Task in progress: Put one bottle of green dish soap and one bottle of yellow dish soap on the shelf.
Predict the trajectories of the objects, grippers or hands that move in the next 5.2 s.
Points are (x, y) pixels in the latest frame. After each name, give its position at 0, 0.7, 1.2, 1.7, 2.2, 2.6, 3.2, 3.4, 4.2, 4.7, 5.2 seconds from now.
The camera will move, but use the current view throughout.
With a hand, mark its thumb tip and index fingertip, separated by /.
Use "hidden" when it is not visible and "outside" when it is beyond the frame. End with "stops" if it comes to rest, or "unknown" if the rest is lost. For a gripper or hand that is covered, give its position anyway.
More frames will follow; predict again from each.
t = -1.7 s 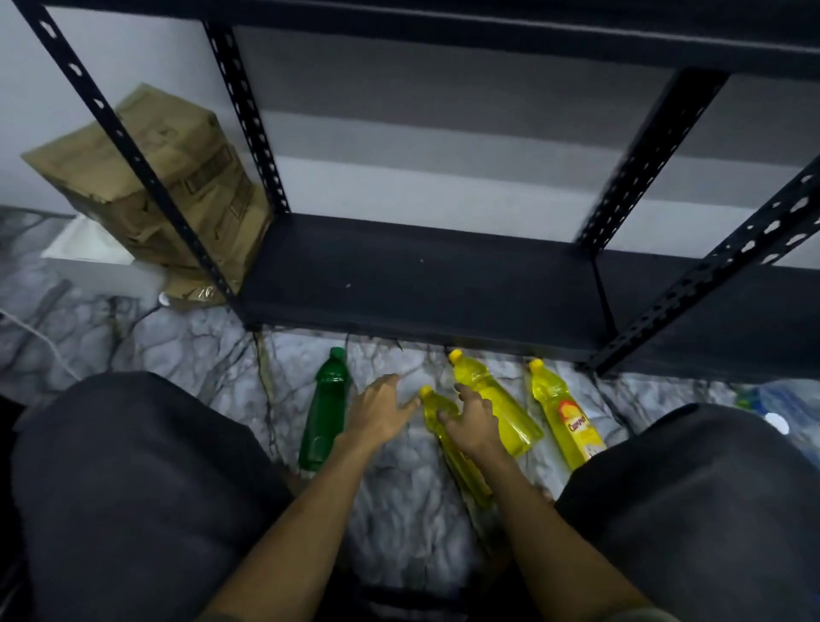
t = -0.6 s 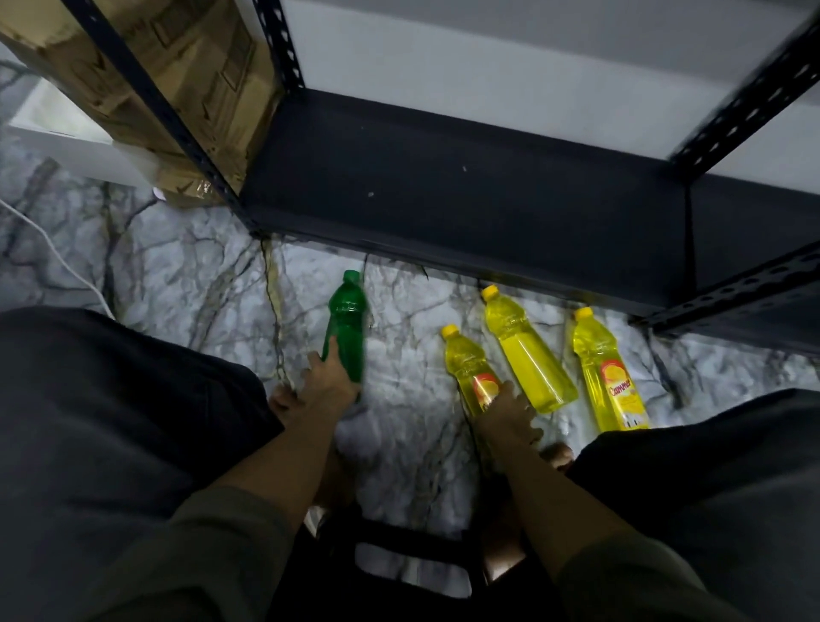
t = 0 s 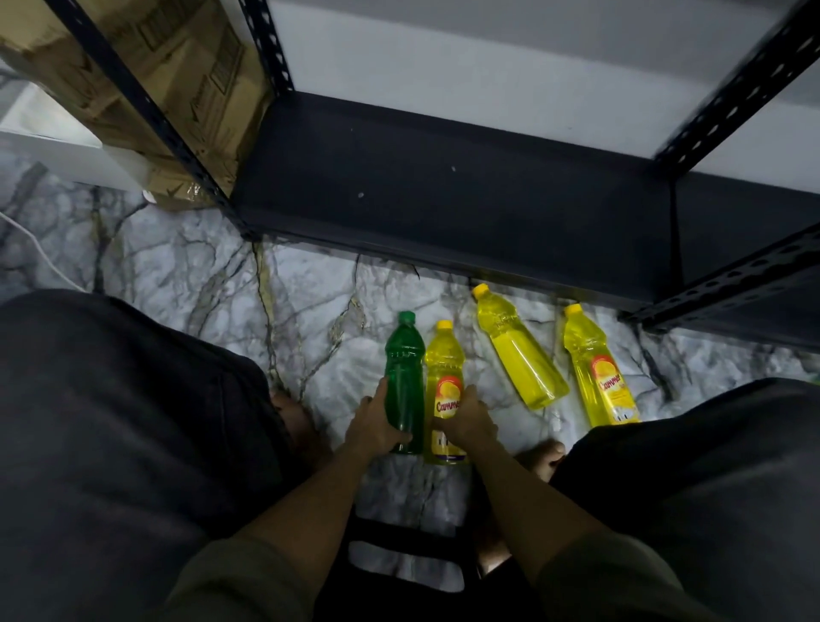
green dish soap bottle: (405, 383) (403, 383) (398, 389) (397, 393) (427, 353) (468, 344) hidden hidden hidden hidden hidden
yellow dish soap bottle: (445, 391) (440, 391) (440, 392) (438, 396) (478, 360) (550, 335) hidden hidden hidden hidden hidden
left hand: (419, 442)/(386, 377) (411, 392)/(402, 399) (416, 389)/(407, 397) (413, 374)/(385, 389) (440, 320)/(431, 333) (494, 277)/(480, 286) unknown
right hand: (423, 421)/(460, 398) (421, 422)/(458, 395) (425, 398)/(450, 406) (419, 410)/(438, 400) (464, 344)/(466, 357) (534, 300)/(522, 320) unknown

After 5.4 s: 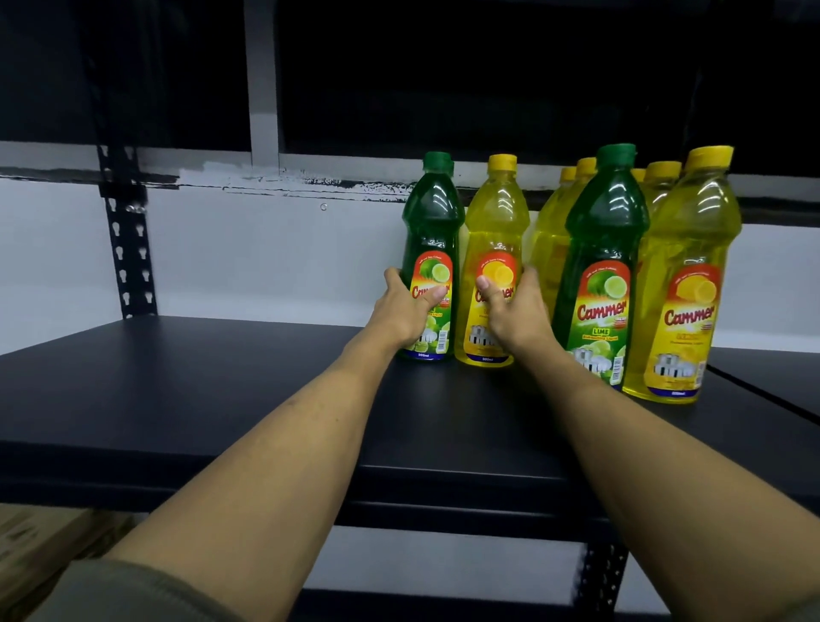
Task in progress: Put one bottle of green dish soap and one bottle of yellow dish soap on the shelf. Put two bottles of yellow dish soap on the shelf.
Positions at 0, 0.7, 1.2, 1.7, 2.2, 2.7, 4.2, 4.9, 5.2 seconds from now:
left hand: (439, 286)/(407, 277) (448, 289)/(419, 274) (445, 366)/(394, 342) (466, 571)/(415, 460) outside outside outside outside outside
right hand: (479, 274)/(512, 267) (492, 273)/(529, 261) (475, 379)/(497, 371) (515, 573)/(529, 484) outside outside outside outside outside

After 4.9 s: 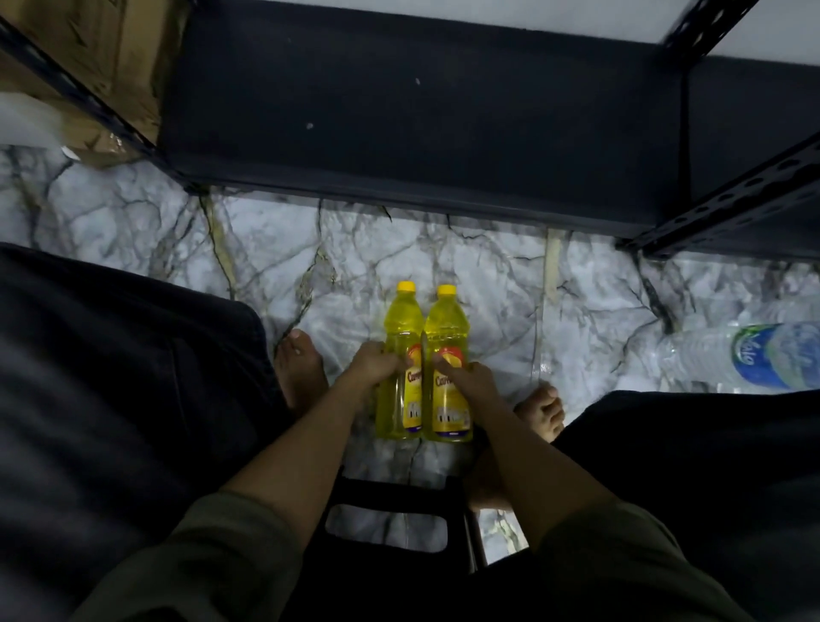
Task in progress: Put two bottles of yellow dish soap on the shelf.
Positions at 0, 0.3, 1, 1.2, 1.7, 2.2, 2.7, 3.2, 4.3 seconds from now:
yellow dish soap bottle: (402, 363) (402, 361) (377, 285) (329, 167) hidden hidden hidden hidden hidden
yellow dish soap bottle: (447, 364) (445, 361) (453, 283) (482, 168) hidden hidden hidden hidden hidden
left hand: (416, 367)/(404, 364) (421, 338)/(402, 349) (394, 233)/(385, 243) (353, 65)/(359, 106) unknown
right hand: (431, 358)/(442, 371) (430, 354)/(437, 360) (435, 263)/(443, 266) (448, 143)/(466, 147) unknown

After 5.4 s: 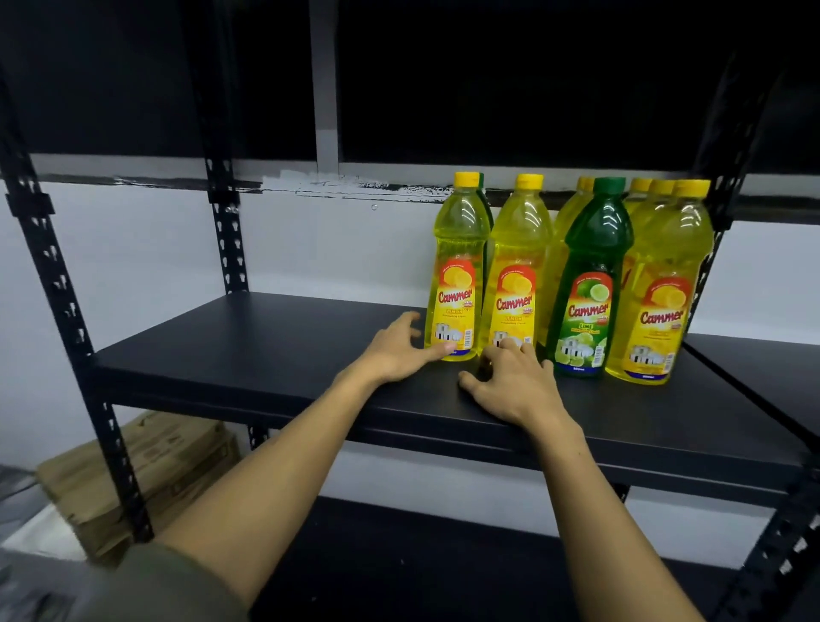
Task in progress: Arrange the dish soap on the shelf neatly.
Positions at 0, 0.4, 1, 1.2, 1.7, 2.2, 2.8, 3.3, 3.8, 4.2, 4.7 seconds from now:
yellow dish soap bottle: (457, 269) (448, 273) (290, 264) (261, 254) (249, 238) (253, 235) stops
yellow dish soap bottle: (518, 271) (518, 271) (518, 271) (518, 271) (518, 271) (518, 271) (518, 271) (518, 271) (517, 273) (498, 282) (421, 278)
left hand: (456, 346)/(421, 319) (445, 338)/(423, 325) (273, 339)/(268, 333) (219, 319)/(222, 314) (222, 320)/(219, 308) (221, 319)/(219, 308) (219, 319)/(212, 311) (378, 350)/(366, 339) (510, 326)/(496, 328) (484, 339)/(480, 326) (403, 345)/(401, 323)
right hand: (459, 372)/(479, 365) (445, 330)/(465, 334) (273, 285)/(301, 276) (247, 275)/(274, 269) (234, 251)/(273, 251) (241, 252)/(278, 250) (269, 320)/(294, 304) (446, 321)/(448, 310) (500, 302)/(541, 290) (470, 299)/(523, 282) (392, 305)/(414, 285)

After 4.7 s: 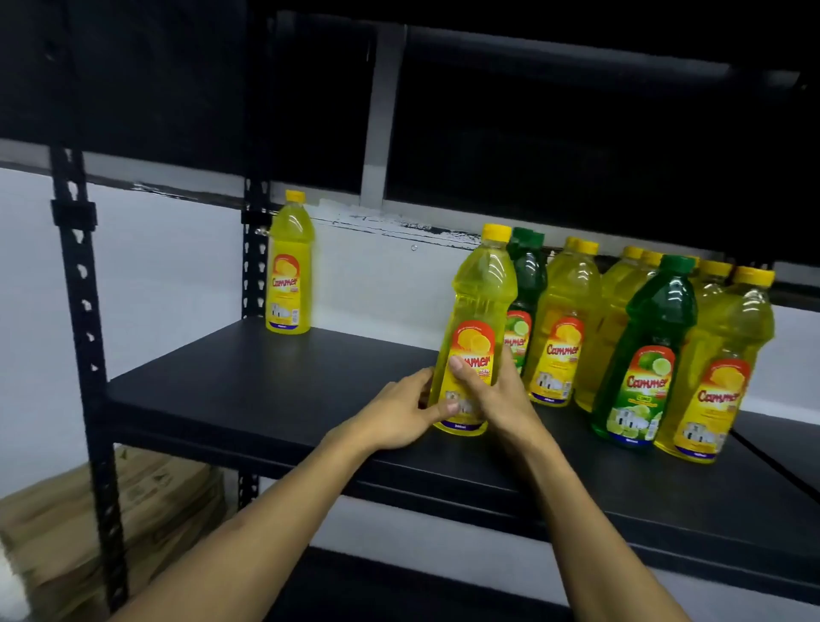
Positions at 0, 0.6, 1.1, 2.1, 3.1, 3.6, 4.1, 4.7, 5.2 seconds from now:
yellow dish soap bottle: (477, 332) (322, 289) (273, 270) (266, 269) (276, 268) stops
left hand: (462, 404)/(451, 377) (252, 359)/(237, 341) (251, 360)/(231, 341) (253, 359)/(232, 342) (250, 363)/(225, 354) (456, 422)/(428, 393) (524, 381)/(481, 349) (500, 371)/(465, 351) (512, 379)/(485, 380)
right hand: (452, 360)/(472, 340) (300, 323)/(328, 303) (249, 306)/(268, 293) (250, 301)/(275, 293) (331, 370)/(345, 361) (524, 410)/(530, 402) (540, 366)/(585, 343) (539, 368)/(592, 337) (520, 372)/(570, 365)

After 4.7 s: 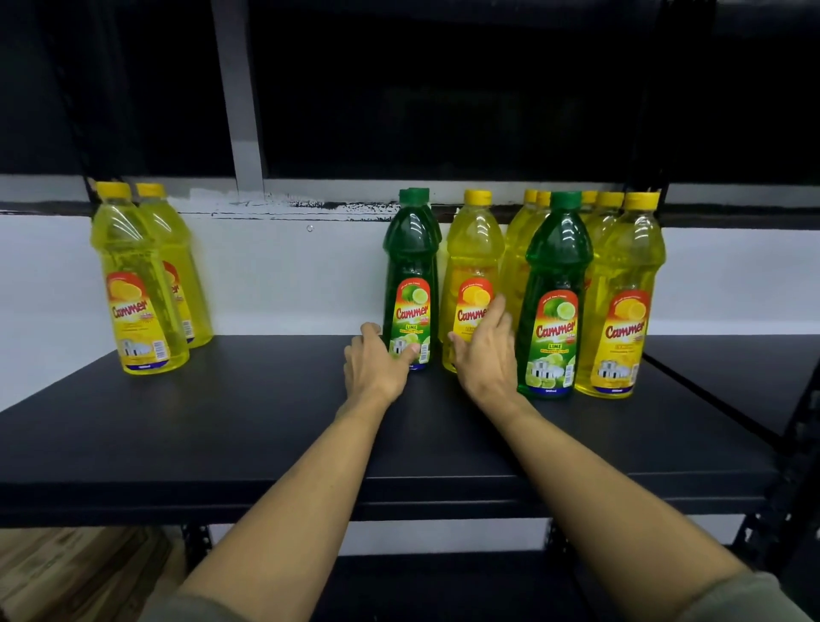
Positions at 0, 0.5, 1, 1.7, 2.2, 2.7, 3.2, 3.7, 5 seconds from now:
green dish soap bottle: (411, 282) (411, 282) (411, 282) (411, 282) (411, 282) (411, 282) (411, 282) (411, 282) (349, 292)
yellow dish soap bottle: (471, 282) (466, 285) (431, 300) (262, 306) (89, 299) stops
left hand: (416, 345)/(379, 331) (423, 352)/(399, 358) (427, 397)/(401, 344) (122, 407)/(113, 399) (92, 378)/(94, 370) (119, 399)/(72, 364) (115, 398)/(70, 367) (135, 415)/(99, 425) (318, 374)/(301, 364)
right hand: (454, 335)/(502, 293) (434, 342)/(486, 325) (415, 355)/(449, 334) (241, 351)/(260, 333) (61, 343)/(114, 312) (64, 337)/(109, 318) (63, 344)/(113, 327) (333, 354)/(349, 364) (331, 341)/(357, 320)

